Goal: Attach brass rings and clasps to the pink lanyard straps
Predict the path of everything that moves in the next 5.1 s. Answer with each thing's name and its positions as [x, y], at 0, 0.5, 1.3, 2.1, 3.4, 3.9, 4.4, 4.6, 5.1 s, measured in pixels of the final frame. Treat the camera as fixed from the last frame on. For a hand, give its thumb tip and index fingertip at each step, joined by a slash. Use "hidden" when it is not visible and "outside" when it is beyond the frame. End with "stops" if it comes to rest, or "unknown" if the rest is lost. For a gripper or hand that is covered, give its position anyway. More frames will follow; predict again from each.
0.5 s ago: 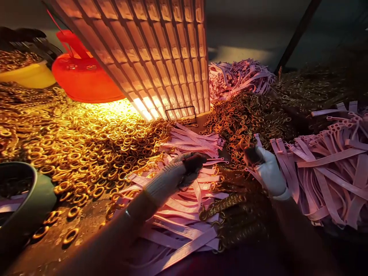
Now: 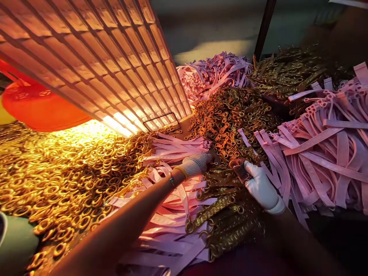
brass chain with ring: [236, 166] [217, 169] [190, 176] [195, 178] [218, 170] hidden hidden hidden hidden
brass chain with ring: hidden hidden hidden hidden hidden hidden hidden [221, 116] [186, 174]
right hand: [239, 174]/[230, 164] [228, 182]/[211, 168] [199, 179]/[195, 177] [203, 180]/[199, 178] [224, 169]/[225, 164] unknown

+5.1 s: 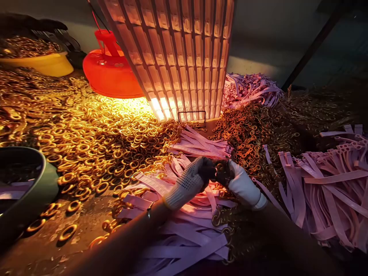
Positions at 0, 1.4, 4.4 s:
brass chain with ring: [220, 170] [243, 181] hidden
left hand: [215, 168]/[212, 171] [223, 173]/[223, 171] unknown
right hand: [212, 175]/[213, 164] [250, 195]/[241, 180] [308, 99]/[313, 112]

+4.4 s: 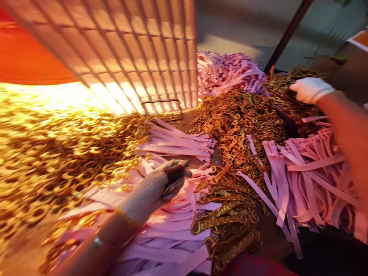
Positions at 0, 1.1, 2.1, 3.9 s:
brass chain with ring: [289, 94] [196, 176] [218, 162] [196, 169]
right hand: [293, 82]/[297, 96] [198, 182]/[193, 179] [222, 174]/[214, 159] [205, 175]/[195, 167]

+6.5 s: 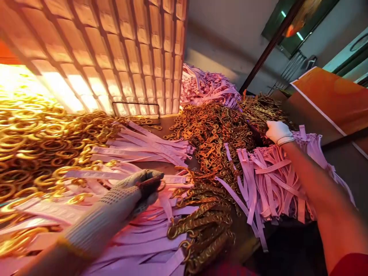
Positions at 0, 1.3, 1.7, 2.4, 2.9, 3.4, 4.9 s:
brass chain with ring: hidden [176, 187] [184, 185] [177, 195] [189, 181] [168, 181] [200, 173]
left hand: [162, 176]/[160, 180] [168, 192]/[173, 187] [164, 178]/[172, 175] unknown
right hand: [270, 133]/[269, 130] [174, 201]/[176, 194] [175, 197]/[174, 199] [172, 206]/[171, 206] [181, 201]/[169, 187] [171, 189]/[165, 188] [245, 132]/[244, 133]

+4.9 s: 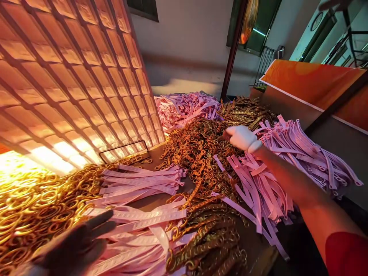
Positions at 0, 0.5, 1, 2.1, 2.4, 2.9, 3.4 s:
brass chain with ring: hidden hidden [198, 124] [174, 216] [169, 227] [153, 216] [159, 213]
right hand: [226, 139]/[227, 140] [223, 114]/[228, 118] [188, 127]/[187, 131] [176, 228]/[172, 224] [175, 232]/[167, 231] [167, 214]/[161, 215] [169, 218]/[165, 217]

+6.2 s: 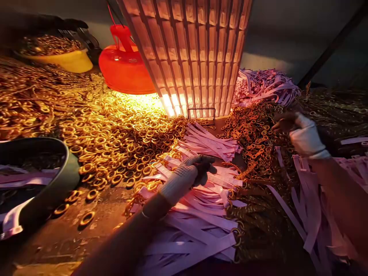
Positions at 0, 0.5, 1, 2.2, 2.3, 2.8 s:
brass chain with ring: [277, 133] [218, 167] [220, 176] [229, 166] [226, 167] [221, 169]
left hand: [209, 165]/[214, 161] [211, 163]/[212, 149] [218, 174]/[220, 165] [219, 158]/[213, 162] [218, 159]/[213, 164] [218, 165]/[208, 172]
right hand: [282, 122]/[273, 123] [213, 170]/[209, 168] [219, 184]/[218, 182] [238, 175]/[230, 171] [235, 176]/[225, 171] [226, 178]/[221, 176]

